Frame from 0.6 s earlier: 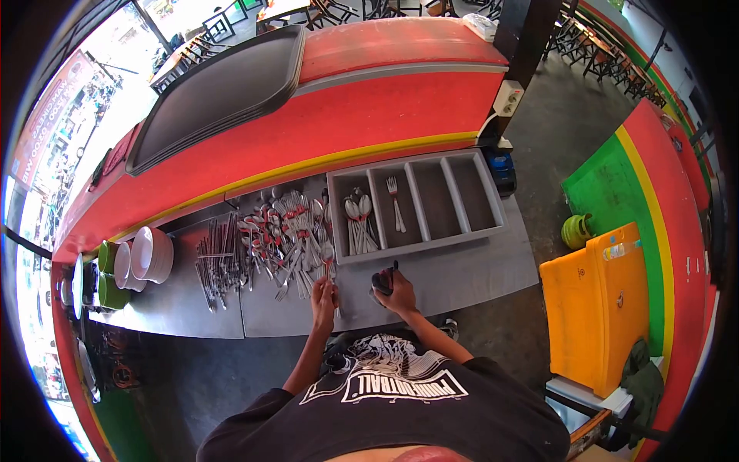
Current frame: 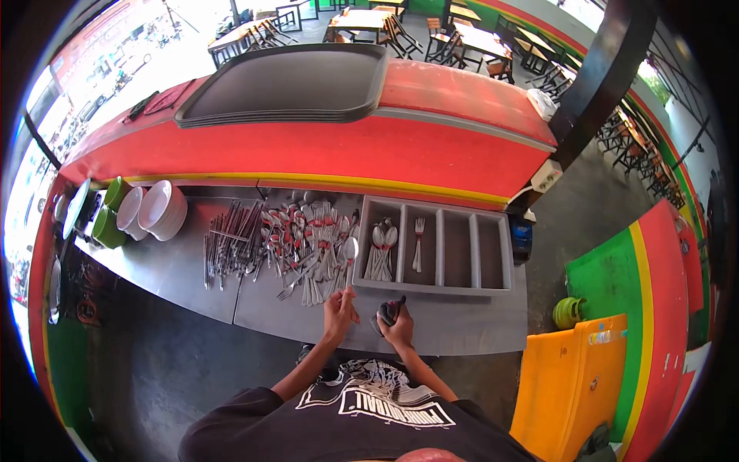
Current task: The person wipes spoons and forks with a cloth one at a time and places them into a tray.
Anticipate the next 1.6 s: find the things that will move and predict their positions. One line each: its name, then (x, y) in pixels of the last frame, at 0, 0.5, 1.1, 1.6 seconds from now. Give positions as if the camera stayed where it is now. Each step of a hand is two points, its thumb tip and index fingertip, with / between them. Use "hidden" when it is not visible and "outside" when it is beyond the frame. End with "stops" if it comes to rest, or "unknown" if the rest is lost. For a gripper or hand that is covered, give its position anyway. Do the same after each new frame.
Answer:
metal spoon: (349, 267) (364, 275) (384, 286) hidden
left hand: (348, 289)/(356, 297) (361, 302)/(372, 297) (373, 313)/(376, 319) (382, 327)/(385, 326)
right hand: (380, 314)/(393, 307) (378, 314)/(392, 306) (406, 309)/(419, 299) (384, 307)/(399, 295)

